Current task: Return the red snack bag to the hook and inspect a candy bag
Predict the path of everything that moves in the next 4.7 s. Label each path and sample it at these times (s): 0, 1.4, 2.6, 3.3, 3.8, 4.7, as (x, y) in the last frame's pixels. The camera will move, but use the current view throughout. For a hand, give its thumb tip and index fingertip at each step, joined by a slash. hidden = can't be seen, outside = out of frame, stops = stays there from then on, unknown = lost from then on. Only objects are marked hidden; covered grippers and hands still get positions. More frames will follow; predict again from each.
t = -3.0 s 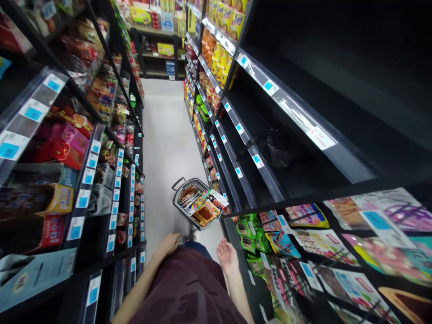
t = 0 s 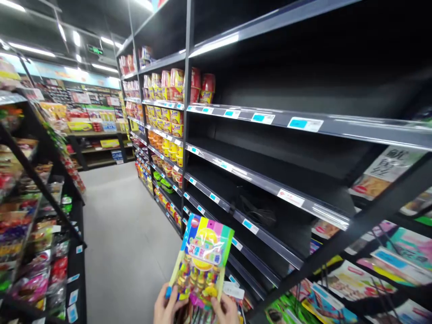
colorful burger gummy candy bag: (202, 261) (221, 241) (223, 245) (225, 254) (223, 260) (218, 257)
left hand: (178, 285)/(176, 283) (200, 269)/(198, 262) (199, 284)/(198, 277) (201, 291)/(203, 284) (206, 289)/(208, 286) (200, 288)/(200, 284)
right hand: (213, 297)/(208, 293) (237, 271)/(230, 287) (230, 283)/(227, 291) (219, 300)/(221, 296) (213, 301)/(219, 296) (212, 305)/(209, 308)

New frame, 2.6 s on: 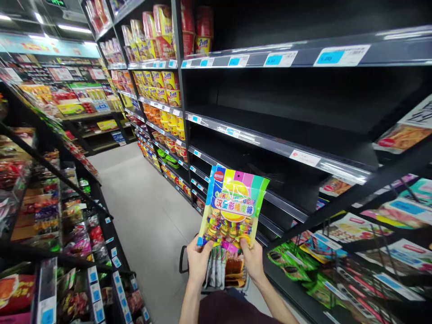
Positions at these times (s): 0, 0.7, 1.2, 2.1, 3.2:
colorful burger gummy candy bag: (232, 209) (235, 216) (234, 220) (228, 219) (222, 232)
left hand: (212, 240)/(211, 235) (215, 245)/(216, 240) (219, 244)/(220, 241) (214, 243)/(213, 240) (218, 261)/(214, 245)
right hand: (240, 237)/(238, 243) (231, 251)/(233, 247) (226, 251)/(231, 248) (225, 254)/(222, 256) (228, 254)/(226, 252)

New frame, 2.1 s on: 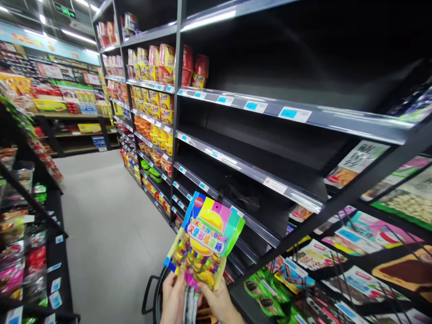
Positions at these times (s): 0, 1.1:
colorful burger gummy candy bag: (205, 241) (198, 256)
left hand: (188, 269)/(187, 265) (190, 291)/(188, 272)

